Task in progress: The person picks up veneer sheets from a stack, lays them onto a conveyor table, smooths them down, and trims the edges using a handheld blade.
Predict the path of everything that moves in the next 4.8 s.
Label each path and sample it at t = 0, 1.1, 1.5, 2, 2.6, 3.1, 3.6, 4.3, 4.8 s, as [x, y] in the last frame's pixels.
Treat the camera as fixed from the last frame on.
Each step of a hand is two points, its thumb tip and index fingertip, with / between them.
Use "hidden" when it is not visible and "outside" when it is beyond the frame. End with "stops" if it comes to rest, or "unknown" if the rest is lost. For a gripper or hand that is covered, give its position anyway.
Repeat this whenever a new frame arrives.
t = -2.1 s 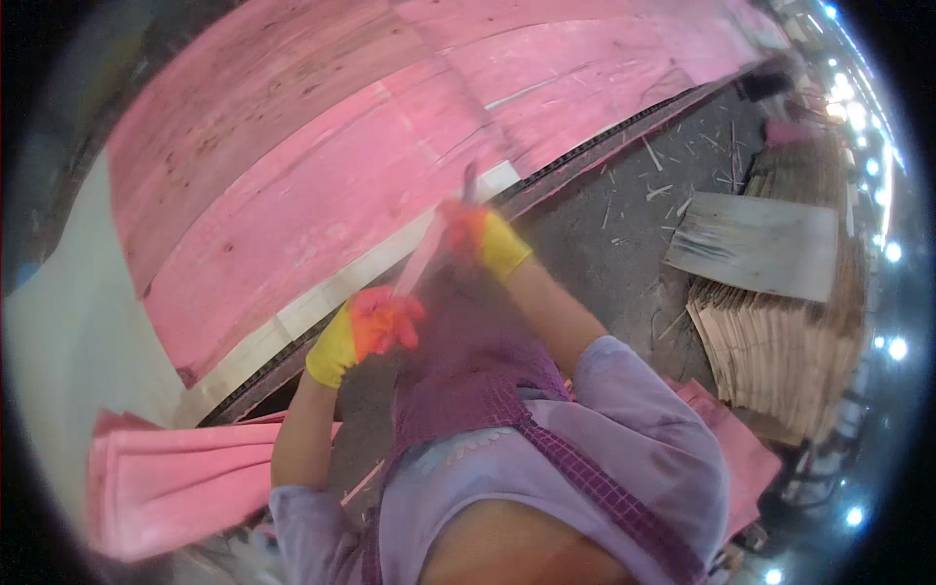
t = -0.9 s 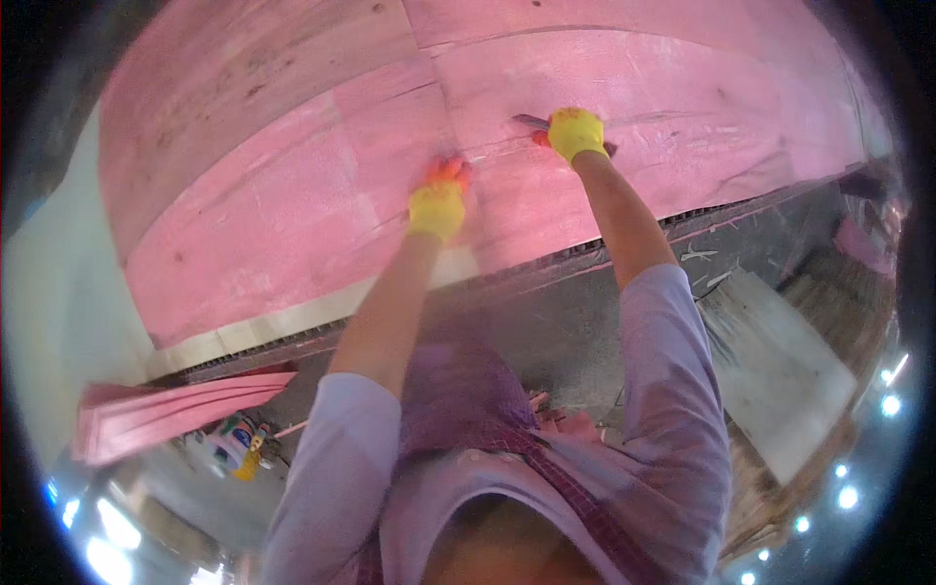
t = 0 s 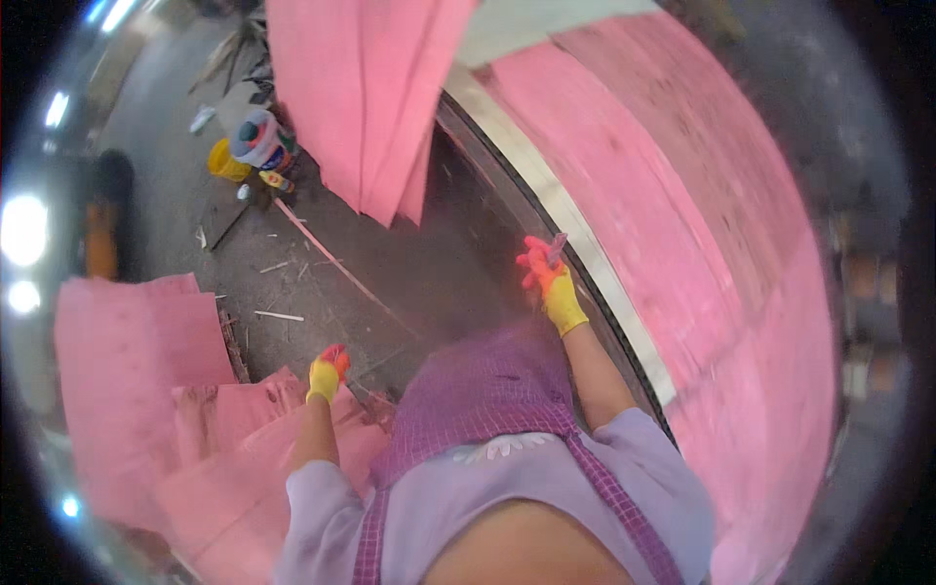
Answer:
handheld blade: [554, 253] [362, 21] [412, 12] outside outside [578, 265] [450, 483] [553, 446] [618, 378]
long pink veneer strip: hidden hidden hidden hidden [359, 60] [434, 209] [516, 301] [525, 269] [567, 243]
narrow pink veneer sheet: [409, 95] [422, 28] [389, 76] [384, 81] [375, 77] [386, 104] [408, 71] stops
left hand: [344, 358]/[342, 350] [294, 66]/[300, 41] outside outside outside [361, 29]/[362, 27] [498, 257]/[514, 264] [471, 117]/[499, 124] [497, 153]/[469, 138]
right hand: [534, 254]/[529, 244] [354, 23]/[367, 21] [383, 12]/[396, 16] outside [401, 7]/outside [561, 234]/[572, 243] [480, 467]/[569, 432] [570, 439]/[567, 436] [622, 361]/[628, 358]

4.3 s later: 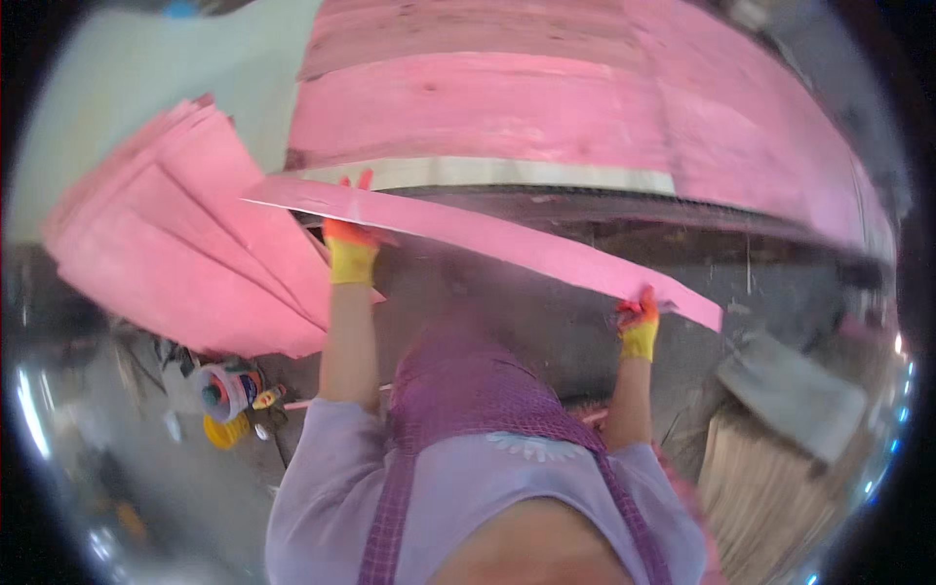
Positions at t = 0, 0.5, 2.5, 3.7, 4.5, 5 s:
handheld blade: [646, 307] [627, 218] [557, 195] [578, 177] hidden hidden
long pink veneer strip: [490, 237] [478, 172] [498, 191] [566, 172] [586, 171] [586, 171]
left hand: [329, 197]/[350, 176] [371, 193]/[341, 208] [348, 214]/[331, 210] [458, 199]/[476, 184] [463, 172]/[489, 162] [483, 165]/[482, 161]
right hand: [650, 290]/[646, 290] [615, 205]/[616, 198] [540, 191]/[534, 208] [571, 196]/[571, 188] [511, 422]/[516, 422] [495, 467]/[500, 466]

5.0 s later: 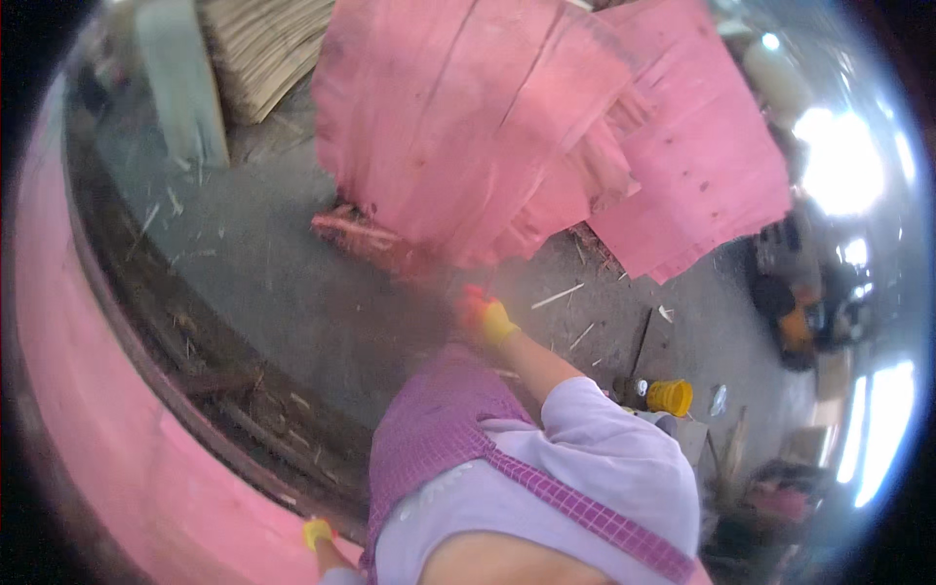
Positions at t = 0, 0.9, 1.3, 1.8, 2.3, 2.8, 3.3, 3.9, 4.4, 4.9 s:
handheld blade: hidden [598, 139] [575, 149] [494, 127] [529, 98] [488, 92] [444, 88] [459, 143] [508, 196] [502, 190]
large split pink veneer sheet: [446, 124] [484, 126] [466, 132] [412, 89] [414, 111] [325, 177] [321, 153] [357, 86] [374, 85] [341, 101]
left hand: [327, 518]/[326, 518] [303, 458]/[304, 457] [326, 311]/[315, 300] [454, 205]/[452, 190] [466, 177]/[460, 177] [402, 226]/[395, 222] [373, 206]/[366, 200] [400, 171]/[397, 166] [388, 158]/[384, 161] [354, 160]/[357, 166]
right hand: [471, 298]/[467, 289] [585, 133]/[594, 135] [558, 139]/[563, 143] [490, 130]/[502, 129] [516, 98]/[515, 101] [444, 101]/[440, 102] [438, 87]/[437, 92] [449, 142]/[447, 149] [490, 185]/[487, 183] [477, 194]/[475, 187]

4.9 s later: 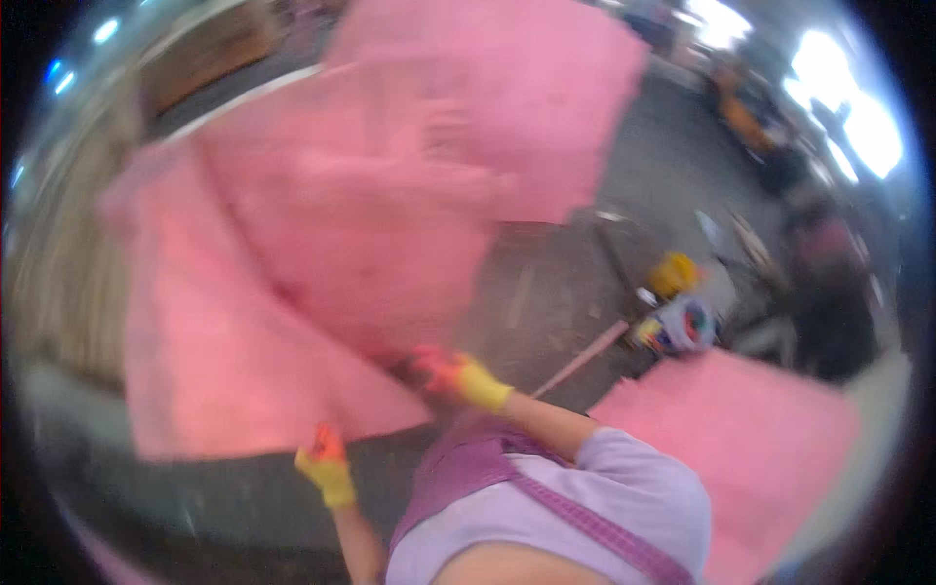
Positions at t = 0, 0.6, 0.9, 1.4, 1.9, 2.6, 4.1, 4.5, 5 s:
handheld blade: [443, 340] [433, 342] [428, 343] [469, 341] hidden hidden [195, 306] [196, 333] [210, 356]
large split pink veneer sheet: [234, 351] [221, 376] [232, 334] [242, 336] [217, 340] [180, 391] [187, 399] [178, 433] [205, 486]
left hand: [319, 432]/[325, 431] [318, 467]/[305, 459] [302, 439]/[290, 438] [274, 442]/[264, 441] [277, 436]/[274, 426] [281, 479]/[287, 498] [317, 497]/[302, 505] [303, 558]/[295, 564] [358, 584]/outside
right hand: [431, 367]/[421, 358] [403, 378]/[387, 368] [417, 362]/[407, 351] [459, 357]/[451, 346] [460, 354]/[450, 345] [294, 337]/[291, 331] [182, 307]/[192, 309] [177, 335]/[188, 337] [195, 362]/[204, 359]

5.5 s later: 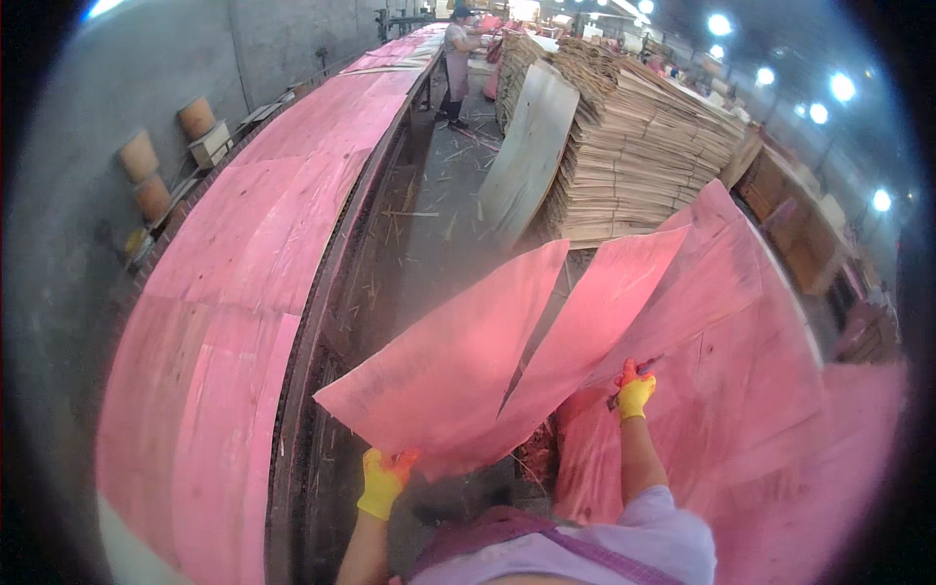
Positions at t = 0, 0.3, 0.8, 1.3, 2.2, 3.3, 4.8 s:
handheld blade: [633, 379] [642, 396] [660, 422] [644, 423] [638, 424] [641, 434] [530, 309]
large split pink veneer sheet: [534, 344] [559, 354] [604, 367] [608, 345] [581, 343] [571, 352] [391, 276]
left hand: [415, 452]/[406, 446] [424, 449]/[418, 441] [453, 444]/[446, 437] [463, 415]/[462, 404] [422, 386]/[419, 364] [431, 404]/[431, 388] [282, 418]/[276, 406]
right hand: [630, 360]/[630, 369] [645, 375]/[644, 381] [673, 397]/[673, 400] [664, 399]/[665, 400] [651, 395]/[653, 398] [656, 408]/[656, 410] [521, 298]/[523, 298]

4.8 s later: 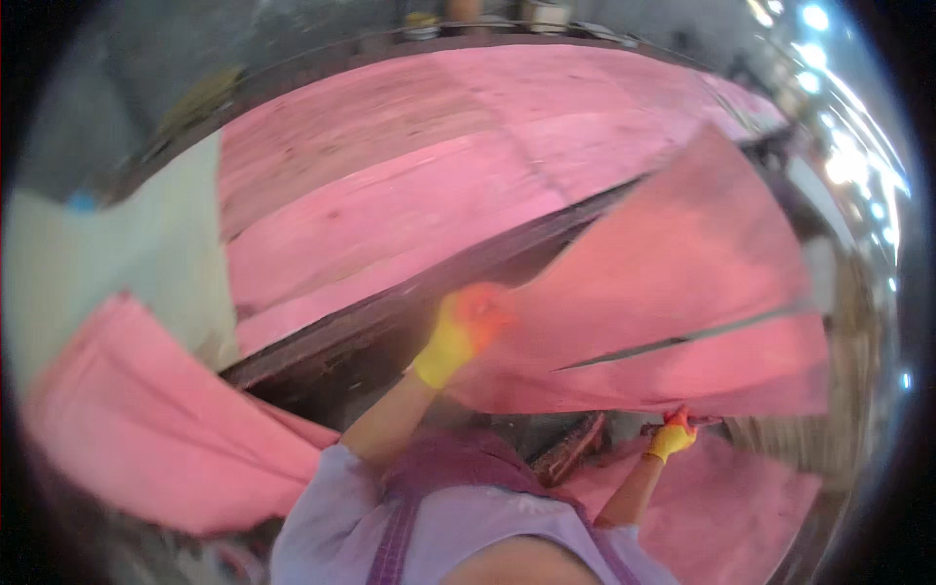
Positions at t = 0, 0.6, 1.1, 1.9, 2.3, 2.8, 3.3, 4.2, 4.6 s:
handheld blade: [684, 424] [687, 386] [688, 344] [173, 145] [205, 180] [240, 214] [269, 240] [309, 237] [314, 235]
large split pink veneer sheet: [673, 307] [649, 320] [584, 262] [209, 206] [262, 215] [264, 218] [259, 210] [254, 206] [248, 209]
left hand: [499, 312]/[504, 296] [546, 333]/[543, 315] [441, 287]/[441, 276] [154, 260]/[155, 268] [189, 295]/[193, 299] [205, 296]/[209, 299] [203, 312]/[208, 310] [207, 283]/[211, 283] [212, 278]/[216, 278]
right hand: [691, 412]/[689, 411] [672, 375]/[678, 376] [674, 337]/[681, 338] [169, 147]/[166, 138] [283, 306]/[291, 299] [318, 251]/[322, 255] [264, 231]/[266, 232] [308, 227]/[312, 230] [315, 222]/[314, 223]

